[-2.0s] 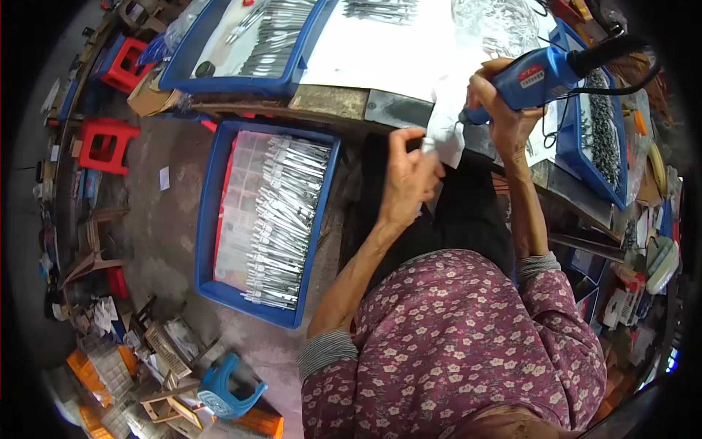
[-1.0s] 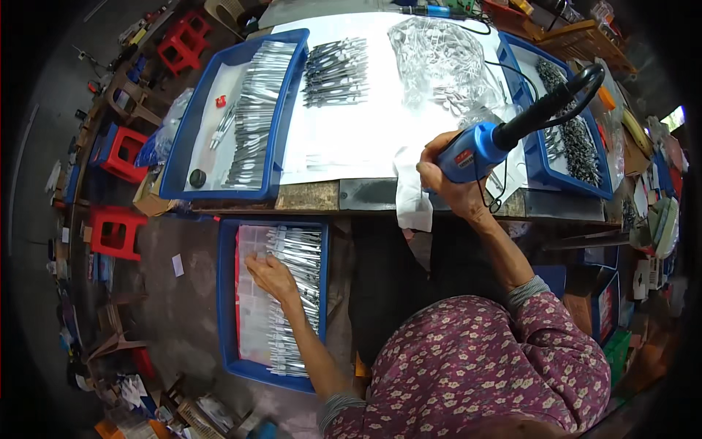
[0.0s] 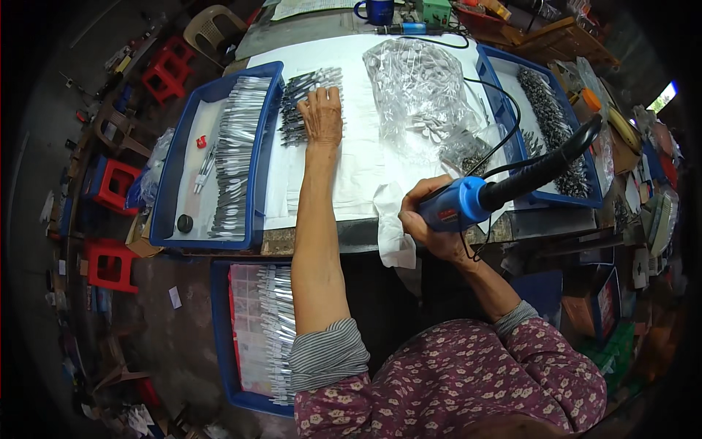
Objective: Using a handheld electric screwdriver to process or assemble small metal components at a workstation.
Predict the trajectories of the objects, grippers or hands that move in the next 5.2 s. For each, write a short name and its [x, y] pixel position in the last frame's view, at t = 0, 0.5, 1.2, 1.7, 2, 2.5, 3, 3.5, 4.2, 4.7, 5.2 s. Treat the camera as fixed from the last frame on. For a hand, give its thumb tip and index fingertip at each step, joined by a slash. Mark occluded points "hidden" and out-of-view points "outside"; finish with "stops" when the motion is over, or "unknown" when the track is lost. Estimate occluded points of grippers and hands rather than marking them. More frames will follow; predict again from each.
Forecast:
blue electric screwdriver: [456, 204] [457, 209] [458, 175] [475, 186] [468, 186] [460, 184] [442, 183] [452, 177] [449, 174] [450, 172] [431, 182]
slim silver metal component: hidden hidden [381, 271] [404, 271] stops
left hand: [329, 102]/[333, 96] [319, 110]/[324, 97] [384, 245]/[378, 233] [406, 241]/[396, 232] stops
right hand: [403, 214]/[416, 195] [404, 216]/[415, 201] [401, 197]/[409, 183] [410, 207]/[416, 188] [405, 212]/[411, 192] [399, 212]/[405, 193] [393, 212]/[397, 201] [391, 212]/[393, 193] [391, 207]/[394, 189] [390, 205]/[393, 195] [379, 212]/[383, 207]

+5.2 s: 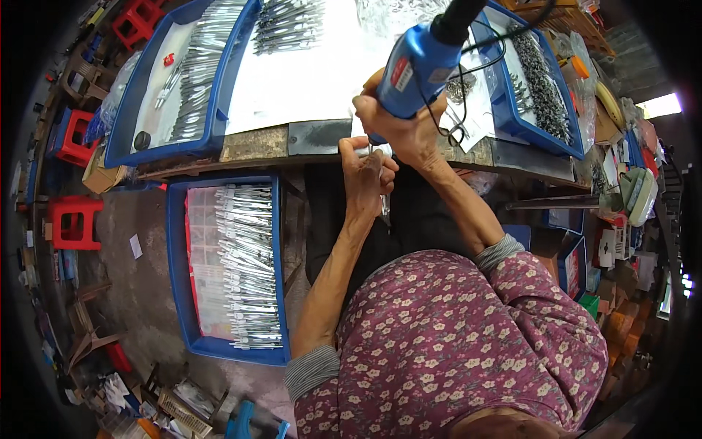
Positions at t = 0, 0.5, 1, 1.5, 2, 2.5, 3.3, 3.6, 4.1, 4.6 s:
blue electric screwdriver: [417, 71] [438, 63] [429, 60] [430, 84] [428, 97] [436, 100] [439, 105] [444, 88] [446, 73] [459, 77]
slim silver metal component: [380, 184] [379, 188] [219, 236] hidden hidden hidden hidden hidden hidden hidden
slim silver metal component: hidden hidden hidden hidden hidden hidden hidden [274, 34] [376, 185] [375, 183]
left hand: [381, 149]/[368, 145] [377, 165]/[364, 155] [226, 234]/[223, 233] [227, 237]/[212, 232] [295, 41]/[299, 34] [297, 11]/[300, 1] [292, 18]/[302, 6] [285, 34]/[280, 17] [380, 159]/[372, 148] [381, 147]/[367, 141]
right hand: [358, 99]/[363, 93] [380, 83]/[383, 71] [375, 82]/[377, 70] [375, 102]/[379, 91] [373, 108]/[379, 97] [381, 107]/[392, 89] [382, 109]/[394, 93] [383, 101]/[394, 82] [386, 89]/[392, 79] [389, 95]/[397, 75]

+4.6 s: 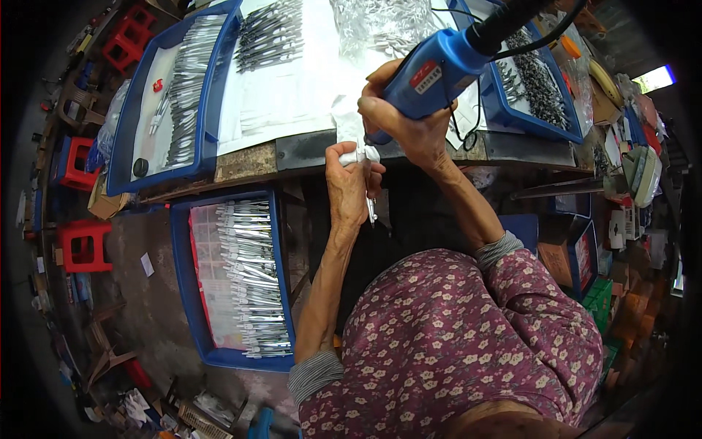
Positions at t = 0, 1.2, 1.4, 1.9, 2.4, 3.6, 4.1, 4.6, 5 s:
blue electric screwdriver: [435, 75] [415, 71] [419, 72] [415, 67] [413, 66] [423, 56] [411, 62] [420, 71] [422, 90]
slim silver metal component: [366, 189] [371, 190] [373, 189] [372, 188] [373, 188] [372, 182] [248, 268] hidden hidden
left hand: [369, 152]/[355, 147] [370, 158]/[357, 151] [371, 156]/[358, 150] [370, 153]/[358, 151] [370, 156]/[358, 151] [369, 150]/[360, 149] [249, 264]/[247, 260] [242, 289]/[235, 289] [265, 144]/[263, 135]
right hand: [365, 102]/[371, 80] [352, 105]/[355, 93] [352, 105]/[356, 94] [350, 102]/[354, 82] [351, 102]/[354, 82] [358, 89]/[364, 69] [355, 89]/[357, 73] [361, 96]/[364, 85] [359, 106]/[366, 97]

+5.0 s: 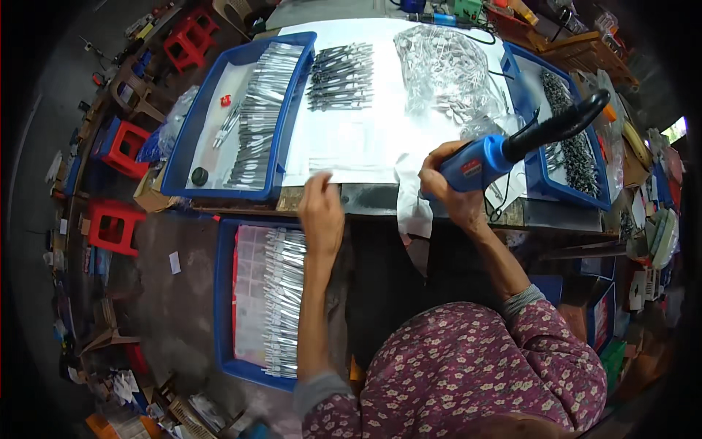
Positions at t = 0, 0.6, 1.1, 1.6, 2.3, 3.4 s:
blue electric screwdriver: [476, 164] [470, 174] [476, 158] [482, 154] [493, 158] [479, 155]
slim silver metal component: hidden hidden [331, 105] [412, 252] [416, 244] [420, 243]
left hand: [328, 188]/[326, 179] [364, 109]/[367, 105] [341, 106]/[339, 94] [418, 224]/[411, 211] [421, 211]/[407, 198] [422, 214]/[410, 207]
right hand: [421, 171]/[427, 164] [417, 180]/[432, 160] [421, 168]/[428, 155] [428, 167]/[436, 152] [430, 175]/[437, 155] [418, 176]/[424, 166]

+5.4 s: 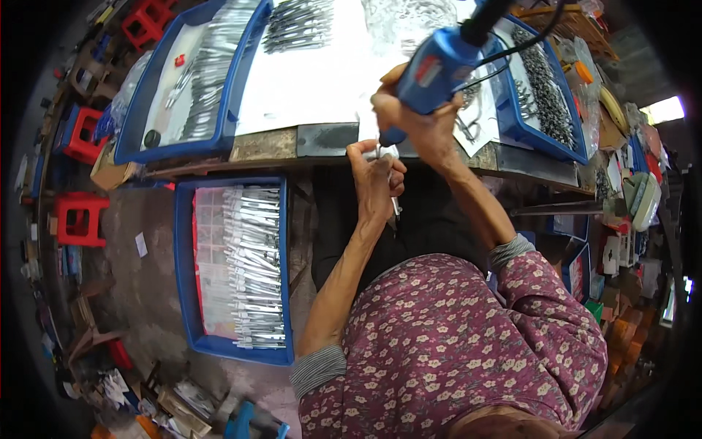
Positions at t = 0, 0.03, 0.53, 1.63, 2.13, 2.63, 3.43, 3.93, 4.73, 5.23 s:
blue electric screwdriver: [437, 70] [446, 68] [444, 73] [451, 90] [440, 100] [445, 102] [450, 81] [458, 83] [465, 84] [460, 74]
slim silver metal component: [388, 182] [389, 183] [321, 214] hidden hidden hidden hidden hidden hidden hidden
slim silver metal component: hidden hidden hidden hidden hidden hidden [334, 138] [383, 187] stops
left hand: [386, 154]/[373, 148] [387, 153]/[374, 147] [319, 202]/[312, 195] [232, 263]/[225, 260] [312, 49]/[318, 44] [325, 45]/[330, 37] [343, 102]/[333, 101] [388, 153]/[382, 145] stops
right hand: [378, 98]/[384, 81] [382, 96]/[388, 79] [390, 89]/[390, 79] [392, 101]/[399, 95] [386, 109]/[393, 98] [390, 109]/[399, 98] [391, 97]/[400, 83] [399, 94]/[406, 80] [395, 103]/[402, 83] [392, 98]/[398, 83]

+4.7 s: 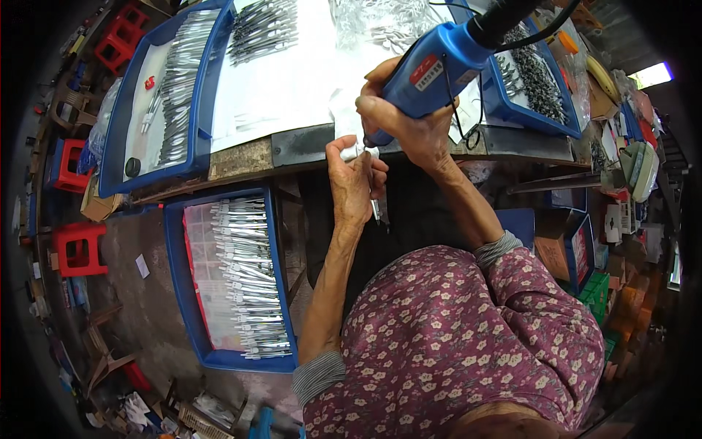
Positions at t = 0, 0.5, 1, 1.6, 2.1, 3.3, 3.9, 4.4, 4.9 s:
blue electric screwdriver: [438, 70] [431, 60] [415, 69] [415, 61] [414, 58] [425, 61] [403, 59] [411, 70] [416, 81]
slim silver metal component: [371, 187] [371, 186] [372, 185] [371, 183] [372, 182] [378, 175] [280, 238] hidden hidden
left hand: [368, 148]/[356, 142] [370, 148]/[359, 144] [369, 146]/[359, 145] [367, 143]/[357, 141] [366, 143]/[358, 142] [370, 145]/[361, 140] [271, 226]/[264, 220] [244, 307]/[244, 309] [231, 259]/[220, 252]
right hand: [363, 101]/[368, 78] [360, 96]/[364, 79] [349, 105]/[355, 87] [350, 99]/[353, 78] [347, 96]/[350, 74] [355, 89]/[359, 71] [350, 87]/[352, 80] [352, 99]/[360, 82] [358, 105]/[364, 89]

